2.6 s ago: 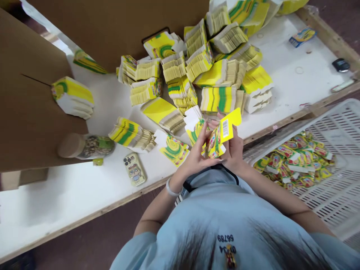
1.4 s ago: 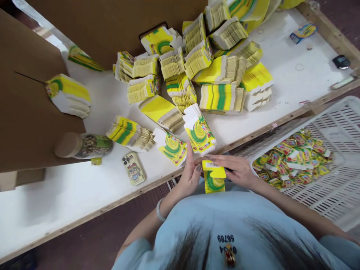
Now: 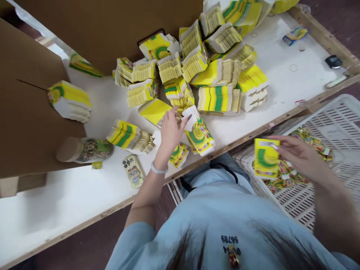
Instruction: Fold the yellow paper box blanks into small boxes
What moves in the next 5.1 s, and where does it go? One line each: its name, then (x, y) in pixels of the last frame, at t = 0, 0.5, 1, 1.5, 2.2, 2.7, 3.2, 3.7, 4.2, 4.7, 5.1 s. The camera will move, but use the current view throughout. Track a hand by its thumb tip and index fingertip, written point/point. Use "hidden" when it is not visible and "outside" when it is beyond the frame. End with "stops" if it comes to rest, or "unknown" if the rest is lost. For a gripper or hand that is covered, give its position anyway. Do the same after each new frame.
yellow paper box blank: (199, 132) (199, 122) (217, 139) (211, 146) (213, 178) (211, 176) (296, 156) hidden hidden hidden hidden
yellow paper box blank: hidden hidden (194, 126) (194, 126) (194, 126) (194, 126) (198, 132) (201, 128) (211, 140) (210, 156) (215, 173)
left hand: (189, 120)/(182, 113) (181, 108)/(182, 118) (217, 169)/(197, 123) (209, 154)/(212, 151) (201, 170)/(204, 152) (204, 168)/(208, 154) (190, 116)/(184, 112) (183, 121)/(190, 115) (216, 157)/(212, 132) (205, 161)/(196, 141) (205, 168)/(205, 150)
right hand: (269, 149)/(263, 142) (223, 130)/(231, 109) (213, 139)/(200, 131) (216, 141)/(216, 139) (217, 175)/(209, 161) (212, 179)/(203, 163) (290, 144)/(297, 133) (196, 135)/(198, 118) (219, 133)/(210, 129) (214, 155)/(214, 144) (220, 164)/(215, 156)

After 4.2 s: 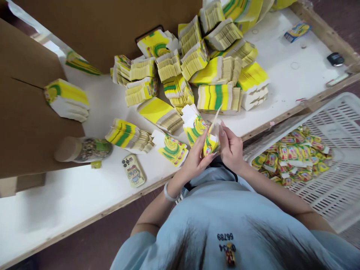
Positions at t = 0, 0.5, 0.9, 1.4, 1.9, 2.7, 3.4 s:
yellow paper box blank: (211, 140) (210, 156) (216, 173) (216, 174) (292, 156) (295, 154) (295, 154)
yellow paper box blank: (195, 126) (195, 126) (195, 126) (195, 126) (199, 129) (206, 133) (211, 138)
left hand: (216, 157)/(212, 131) (205, 160)/(196, 140) (205, 168)/(205, 149) (209, 168)/(212, 154) (189, 115)/(180, 105) (200, 142)/(191, 116) (209, 150)/(212, 135)
right hand: (219, 132)/(210, 128) (214, 155)/(214, 143) (220, 163)/(215, 155) (217, 175)/(209, 160) (283, 145)/(289, 137) (209, 128)/(203, 121) (215, 131)/(210, 129)

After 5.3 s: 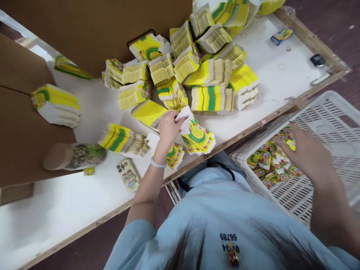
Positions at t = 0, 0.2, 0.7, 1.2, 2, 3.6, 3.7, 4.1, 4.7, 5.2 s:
yellow paper box blank: (289, 143) (301, 149) (301, 149) (301, 149) (301, 149) hidden hidden hidden hidden hidden
yellow paper box blank: (195, 130) (191, 124) (200, 136) (205, 149) (210, 174) hidden hidden hidden hidden hidden
yellow paper box blank: hidden hidden hidden (189, 126) (189, 126) (198, 134) (199, 137) (203, 134) (213, 170) (213, 173)
left hand: (184, 117)/(179, 120) (177, 112)/(180, 111) (210, 164)/(188, 121) (201, 157)/(205, 150) (200, 163)/(208, 156) (202, 163)/(177, 116) unknown
right hand: (277, 141)/(284, 124) (230, 131)/(234, 112) (205, 136)/(196, 127) (208, 145)/(208, 145) (212, 178)/(205, 164) (201, 134)/(197, 125) (205, 135)/(198, 128) (208, 133)/(206, 131) (214, 161)/(212, 162) (214, 173)/(208, 157)

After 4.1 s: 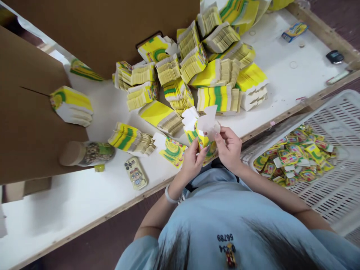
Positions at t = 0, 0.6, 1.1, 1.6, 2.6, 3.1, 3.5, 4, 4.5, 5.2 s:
yellow paper box blank: (209, 135) (217, 172) (218, 174) (225, 171) hidden hidden hidden hidden hidden hidden
yellow paper box blank: hidden (199, 130) (199, 130) (199, 130) (209, 135) (210, 148) (210, 159) (214, 176) (213, 173) hidden
left hand: (206, 148)/(207, 137) (212, 173)/(213, 159) (212, 166)/(215, 154) (200, 151)/(204, 138) (211, 162)/(187, 122) (209, 153)/(212, 147) (206, 158)/(190, 141) (201, 166)/(208, 152) unknown
right hand: (213, 134)/(211, 132) (219, 162)/(217, 163) (219, 175)/(213, 158) (236, 158)/(226, 152) (206, 138)/(197, 128) (215, 143)/(220, 138) (215, 156)/(214, 149) (220, 171)/(215, 157) (215, 174)/(205, 159) (253, 133)/(259, 116)

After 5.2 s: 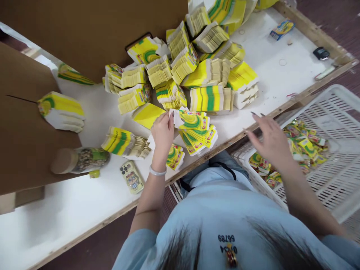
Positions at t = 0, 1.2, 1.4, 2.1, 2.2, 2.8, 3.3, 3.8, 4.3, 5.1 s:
yellow paper box blank: (190, 120) (202, 143) (201, 144) (203, 149) (203, 154) (206, 175) (207, 172) hidden hidden hidden
yellow paper box blank: hidden hidden hidden hidden hidden (198, 128) (198, 128) (199, 128) (183, 133) (197, 136)
left hand: (174, 115)/(175, 124) (215, 168)/(201, 130) (212, 166)/(204, 134) (204, 158)/(192, 135) (207, 165)/(195, 139) (202, 167)/(209, 154) (203, 167)/(206, 152) (185, 115)/(179, 116) (170, 133)/(171, 138) (195, 146)/(194, 142)
right hand: (246, 132)/(250, 115) (207, 140)/(199, 132) (211, 138)/(202, 132) (213, 143)/(219, 128) (213, 148)/(215, 138) (217, 180)/(208, 164) (212, 175)/(202, 158) (279, 137)/(296, 119) (183, 136)/(182, 122) (197, 138)/(201, 126)

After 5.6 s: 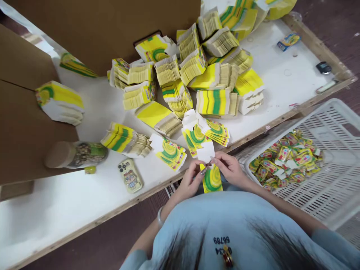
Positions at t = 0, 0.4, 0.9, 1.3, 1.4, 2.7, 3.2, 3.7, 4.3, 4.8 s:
yellow paper box blank: (214, 129) (214, 129) (214, 129) (213, 129) (208, 127) (210, 152) (210, 171) (206, 180) (209, 176) hidden
left hand: (204, 172)/(206, 166) (203, 167)/(206, 157) (201, 162)/(207, 151) (203, 115)/(195, 118) (196, 115)/(191, 122) (207, 158)/(211, 144) (204, 169)/(202, 154) (195, 166)/(199, 152) (198, 155)/(198, 147) (196, 116)/(191, 105)
right hand: (212, 161)/(210, 163) (210, 179)/(205, 160) (223, 167)/(211, 159) (288, 147)/(301, 136) (267, 143)/(273, 128) (214, 151)/(217, 140) (217, 161)/(207, 164) (208, 184)/(201, 168) (220, 169)/(208, 156) (281, 143)/(288, 129)

